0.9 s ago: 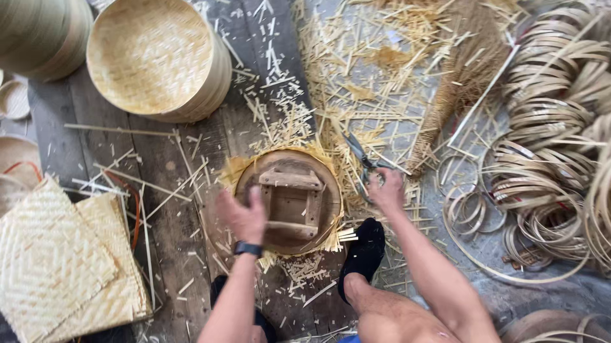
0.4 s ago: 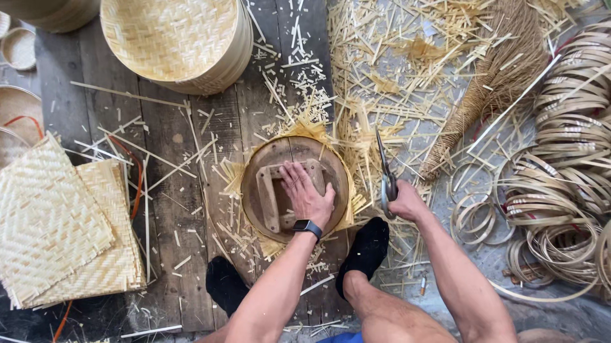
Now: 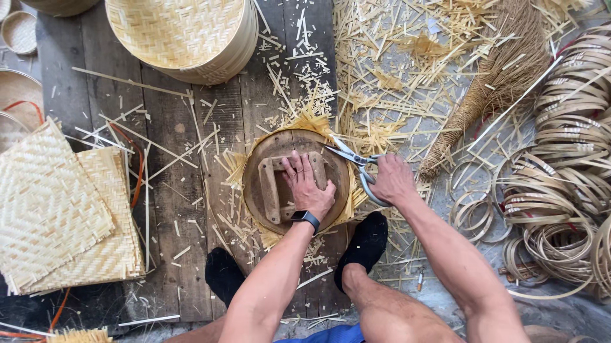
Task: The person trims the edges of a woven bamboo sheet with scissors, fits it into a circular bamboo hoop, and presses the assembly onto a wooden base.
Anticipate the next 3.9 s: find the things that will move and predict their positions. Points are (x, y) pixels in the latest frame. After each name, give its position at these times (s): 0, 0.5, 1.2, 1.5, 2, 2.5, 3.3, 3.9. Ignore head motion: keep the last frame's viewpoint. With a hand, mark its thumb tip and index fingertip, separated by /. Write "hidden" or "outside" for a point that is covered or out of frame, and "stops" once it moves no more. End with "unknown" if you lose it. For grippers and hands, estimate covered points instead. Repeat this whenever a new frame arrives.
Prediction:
metal scissors: (361, 161) (355, 163) (368, 166) (358, 163) (350, 164) (356, 165) (340, 155) (341, 162)
woven bamboo sheet with frayed edges: (297, 181) (293, 181) (295, 187) (291, 185) (287, 186) (290, 185) (290, 191) (287, 189)
left hand: (330, 182)/(302, 153) (326, 192)/(307, 155) (319, 209)/(323, 171) (312, 212)/(322, 173) (322, 188)/(292, 165) (321, 204)/(303, 169) (310, 224)/(311, 184) (327, 194)/(289, 160)
right hand: (362, 178)/(382, 164) (359, 178)/(379, 172) (376, 172)/(389, 171) (363, 169)/(381, 166) (367, 163)/(373, 160) (363, 168)/(376, 163) (359, 166)/(370, 160) (358, 170)/(368, 168)

